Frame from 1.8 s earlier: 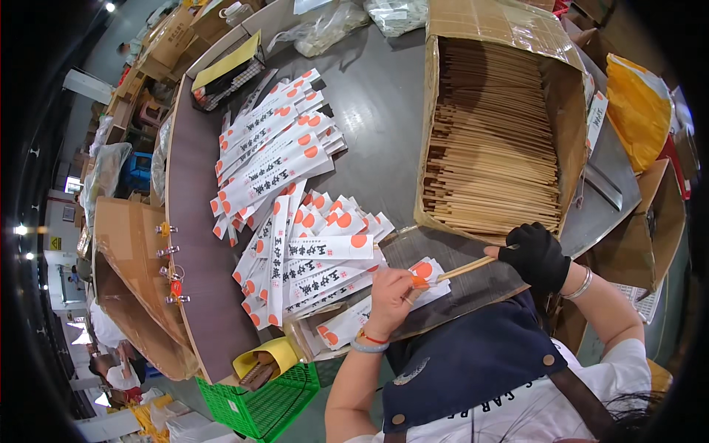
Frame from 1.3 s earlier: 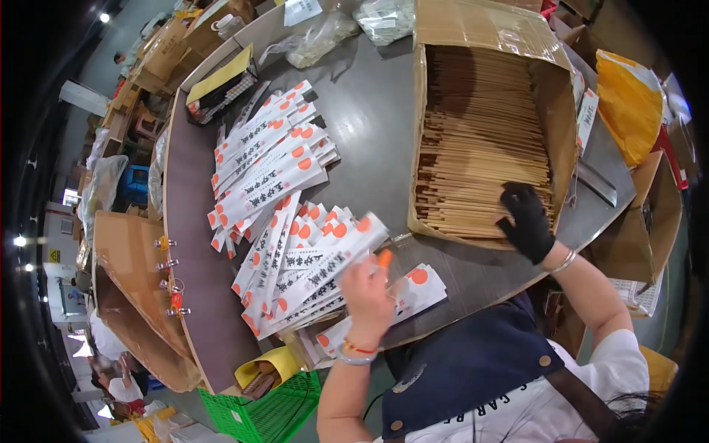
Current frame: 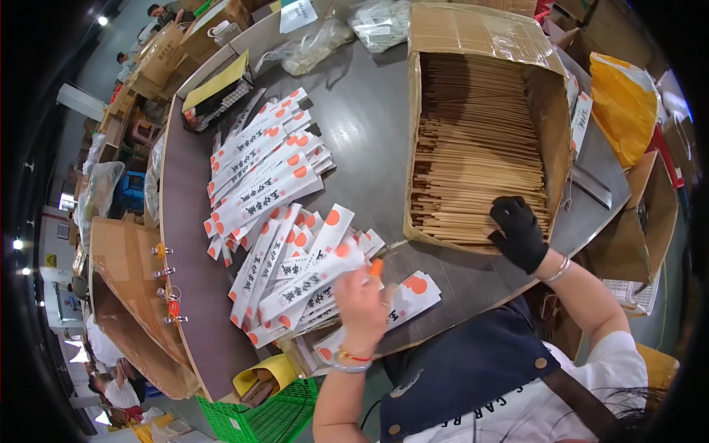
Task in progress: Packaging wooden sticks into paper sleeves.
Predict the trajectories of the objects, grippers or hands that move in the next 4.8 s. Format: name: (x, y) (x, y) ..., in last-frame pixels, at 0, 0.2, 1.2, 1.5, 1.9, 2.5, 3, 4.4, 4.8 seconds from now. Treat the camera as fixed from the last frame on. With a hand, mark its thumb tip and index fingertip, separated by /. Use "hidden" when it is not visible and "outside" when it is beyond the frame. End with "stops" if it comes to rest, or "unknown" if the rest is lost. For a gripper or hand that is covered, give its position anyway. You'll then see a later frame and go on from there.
white printed paper sleeve: (312, 279) (280, 274) (280, 274) (280, 274) (280, 274) hidden hidden hidden hidden
pair of wooden chopsticks: hidden hidden (461, 281) (494, 265) (500, 265) (502, 264) (498, 268) stops
left hand: (389, 282)/(379, 269) (412, 298)/(404, 287) (438, 296)/(431, 292) (421, 296)/(414, 291) (421, 298)/(414, 292) (428, 306)/(425, 297) (425, 304)/(416, 296) (413, 302)/(407, 291) (413, 302)/(405, 294)
right hand: (490, 233)/(488, 210) (499, 226)/(496, 217) (485, 279)/(473, 272) (496, 274)/(482, 264) (500, 271)/(486, 262) (497, 275)/(488, 265) stops

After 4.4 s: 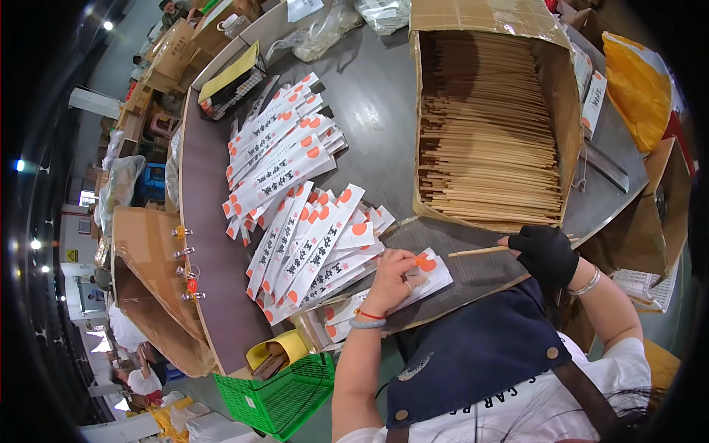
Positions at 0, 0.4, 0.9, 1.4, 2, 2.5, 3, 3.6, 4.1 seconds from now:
white printed paper sleeve: (382, 297) (380, 296) (381, 294) (385, 296) (384, 276) hidden hidden hidden hidden
pile of white printed paper sleeves: (316, 250) (316, 250) (316, 250) (316, 250) (316, 250) (303, 220) (283, 161) (282, 169) (282, 169)
pair of wooden chopsticks: (512, 247) (509, 250) (502, 258) (493, 259) hidden hidden hidden hidden hidden
left hand: (425, 280)/(420, 268) (425, 280)/(418, 271) (429, 281)/(424, 272) (427, 283)/(419, 277) (437, 277)/(435, 273) (333, 261)/(318, 213) (305, 187)/(298, 144) (420, 285)/(414, 272) (426, 282)/(415, 274)
right hand: (513, 256)/(503, 244) (510, 256)/(501, 245) (507, 265)/(497, 253) (503, 266)/(493, 258) (443, 294)/(425, 247) (517, 195)/(517, 164) (521, 192)/(518, 164) (505, 200)/(501, 189) (514, 231)/(511, 222)

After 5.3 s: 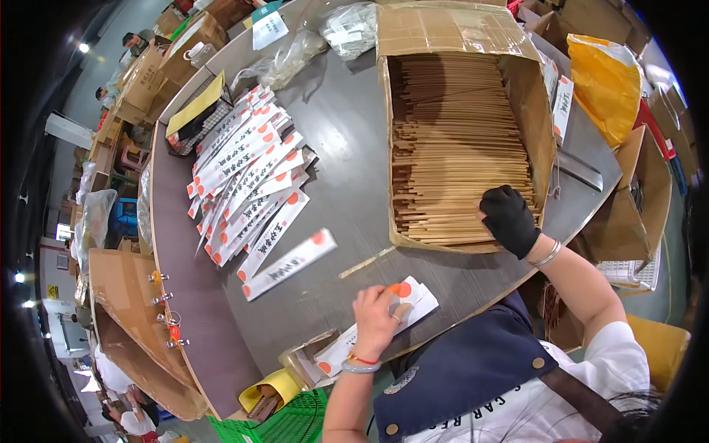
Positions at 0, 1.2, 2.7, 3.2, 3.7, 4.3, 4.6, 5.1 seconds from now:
white printed paper sleeve: (289, 265) (263, 257) stops
white printed paper sleeve: hidden (363, 323) (319, 285) stops
white printed paper sleeve: hidden hidden (358, 322) (306, 281) stops
white printed paper sleeve: hidden hidden hidden (368, 328) (368, 326) (367, 328) (368, 326) (338, 295)
left hand: (409, 307)/(399, 288) (424, 297)/(419, 291) (408, 301)/(405, 293) (403, 307)/(393, 298) (408, 305)/(397, 297) (405, 307)/(399, 303) (407, 307)/(403, 303) (382, 286)/(373, 271)
right hand: (483, 218)/(480, 204) (469, 267)/(454, 228) (476, 253)/(463, 224) (483, 237)/(482, 228) (484, 237)/(481, 227) (485, 275)/(477, 263) (487, 271)/(481, 263) (479, 225)/(474, 200)

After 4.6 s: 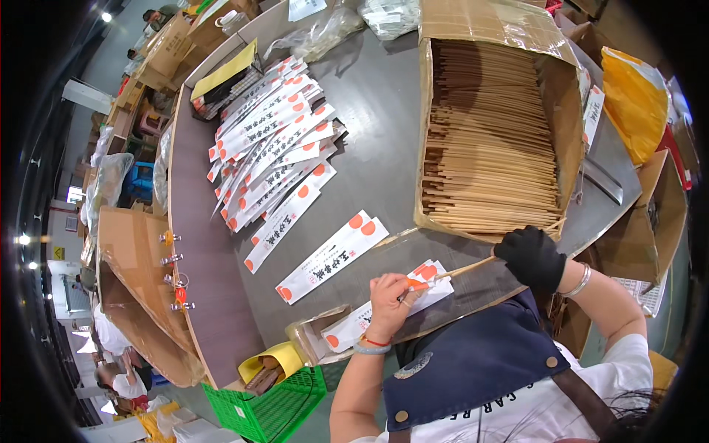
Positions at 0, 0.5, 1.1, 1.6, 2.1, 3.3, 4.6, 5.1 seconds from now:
white printed paper sleeve: (380, 307) (354, 272) (332, 269) (332, 269) (332, 269) hidden hidden hidden
white printed paper sleeve: hidden (397, 302) (383, 307) (383, 306) (383, 307) (328, 280) stops
white printed paper sleeve: hidden hidden hidden hidden hidden (380, 309) (301, 248) (301, 248)
left hand: (421, 291)/(418, 287) (399, 267)/(393, 251) (415, 290)/(407, 286) (419, 292)/(408, 283) (419, 293)/(414, 289) (422, 291)/(415, 283) (423, 285)/(416, 275) (430, 291)/(427, 284)
right hand: (504, 264)/(499, 255) (502, 217)/(500, 191) (514, 208)/(516, 201) (515, 210)/(517, 200) (519, 262)/(520, 255) (512, 250)/(505, 238) (511, 215)/(509, 204) (502, 266)/(498, 257)

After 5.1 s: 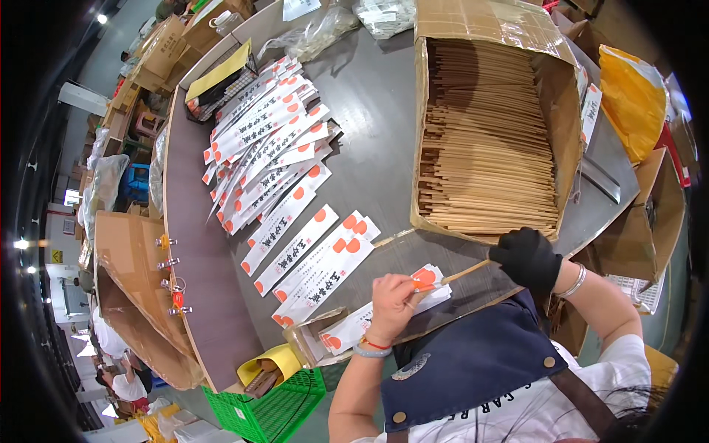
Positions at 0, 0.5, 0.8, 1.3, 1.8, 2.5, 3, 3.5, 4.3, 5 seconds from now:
white printed paper sleeve: (377, 311) (326, 257) (280, 244) stops
white printed paper sleeve: hidden hidden (377, 311) (378, 311) (382, 313) (292, 264) stops
pair of wooden chopsticks: hidden hidden hidden (499, 256) (468, 279) hidden hidden hidden hidden hidden
pair of wooden chopsticks: hidden hidden hidden hidden hidden hidden hidden hidden (500, 255) (459, 278)
left hand: (426, 292)/(423, 285) (408, 275)/(402, 259) (418, 290)/(408, 279) (422, 291)/(411, 285) (430, 292)/(429, 286) (420, 291)/(411, 282) (422, 294)/(415, 284) (420, 294)/(414, 287) (422, 286)/(416, 281) (444, 290)/(442, 281)
right hand: (498, 266)/(494, 258) (496, 235)/(490, 212) (504, 233)/(501, 225) (506, 264)/(503, 255) (494, 280)/(487, 271) (500, 232)/(501, 225) (497, 234)/(497, 222) (498, 232)/(495, 220) (495, 263)/(492, 256) (482, 279)/(483, 267)

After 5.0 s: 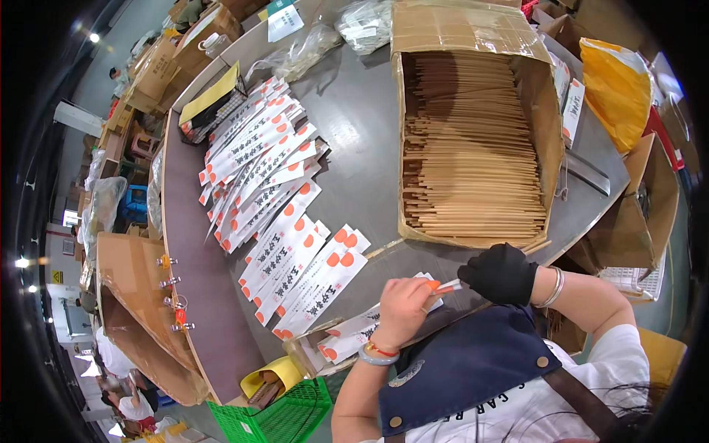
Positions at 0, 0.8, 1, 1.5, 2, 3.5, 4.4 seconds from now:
white printed paper sleeve: (382, 313) (281, 250) (281, 250) (281, 250) (281, 250) hidden hidden
white printed paper sleeve: hidden (374, 317) (373, 316) (373, 317) (378, 297) (280, 253) (280, 253)
white printed paper sleeve: hidden hidden hidden hidden (372, 325) (374, 318) (322, 279)
pair of wooden chopsticks: hidden hidden (494, 220) (478, 269) hidden hidden hidden
left hand: (437, 296)/(435, 287) (412, 297)/(401, 287) (412, 298)/(402, 291) (413, 299)/(408, 294) (437, 294)/(439, 284) (413, 297)/(409, 292) (416, 297)/(405, 287)
right hand: (475, 283)/(475, 272) (496, 226)/(492, 217) (505, 228)/(503, 219) (489, 271)/(487, 263) (447, 302)/(427, 268) (509, 261)/(504, 252) (491, 220)/(490, 210)

